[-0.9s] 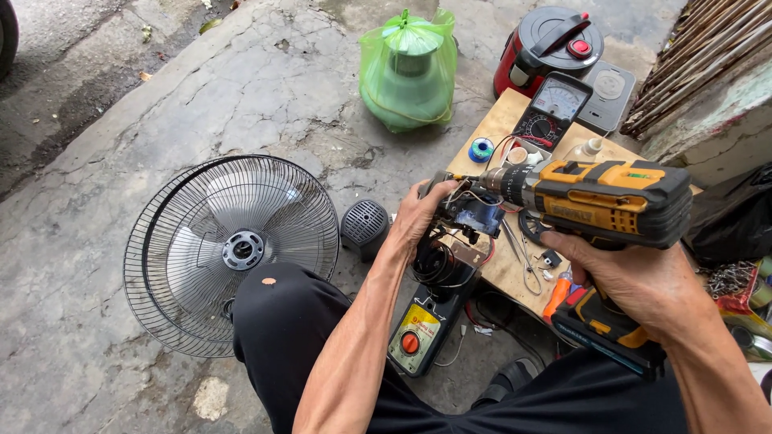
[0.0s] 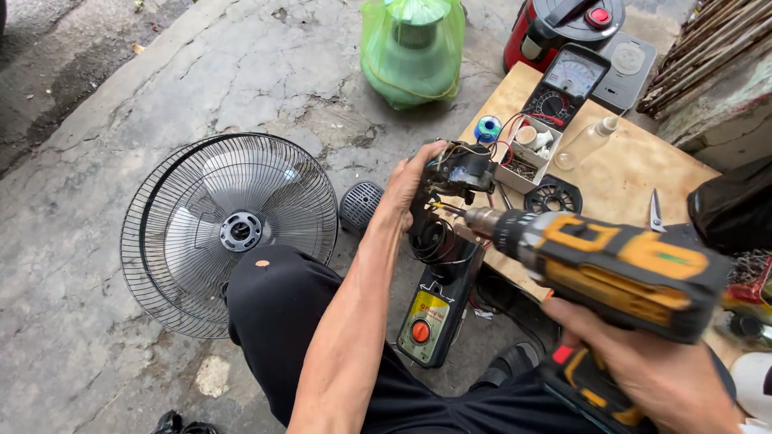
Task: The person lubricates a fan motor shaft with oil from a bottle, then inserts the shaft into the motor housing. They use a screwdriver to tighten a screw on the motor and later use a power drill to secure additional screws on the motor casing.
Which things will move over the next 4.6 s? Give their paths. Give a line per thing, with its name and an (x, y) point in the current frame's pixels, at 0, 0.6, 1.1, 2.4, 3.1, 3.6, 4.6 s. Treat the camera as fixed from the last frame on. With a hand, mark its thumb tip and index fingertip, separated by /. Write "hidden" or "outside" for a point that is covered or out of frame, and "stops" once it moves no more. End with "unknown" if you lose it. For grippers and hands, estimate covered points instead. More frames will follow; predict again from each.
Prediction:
yellow and black cordless drill: (609, 275) (570, 249) (565, 245) (571, 227) (568, 220) (567, 229) (511, 250)
wired fan motor on black control column: (456, 172) (458, 171) (455, 169) (458, 172) (460, 172) (458, 177) (392, 187)
left hand: (442, 142)/(432, 162) (441, 141)/(414, 161) (438, 139)/(412, 161) (442, 142)/(424, 158) (441, 143)/(409, 161) (445, 148)/(430, 160) (376, 153)/(389, 157)
right hand: (553, 300)/(555, 298) (522, 271)/(533, 266) (518, 267)/(529, 269) (521, 253)/(536, 271) (519, 247)/(547, 288) (518, 261)/(522, 241) (483, 265)/(494, 243)

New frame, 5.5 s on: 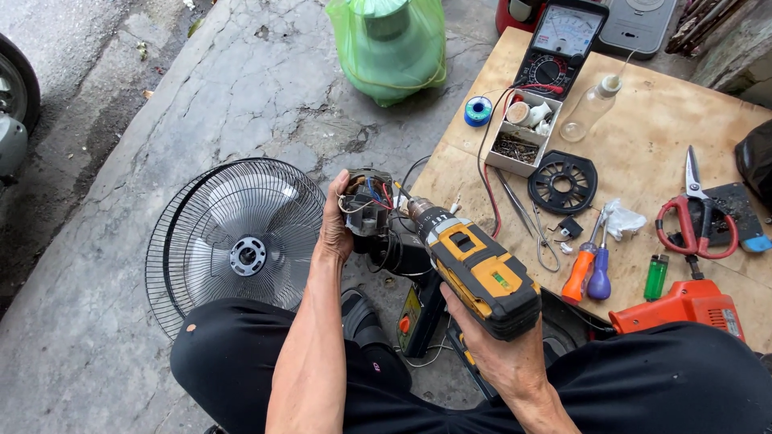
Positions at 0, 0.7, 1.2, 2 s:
yellow and black cordless drill: (478, 271) (486, 267) (493, 268) (486, 252)
right hand: (440, 297)/(457, 269) (446, 285)/(458, 262) (450, 287)/(464, 257) (482, 285)/(480, 214)

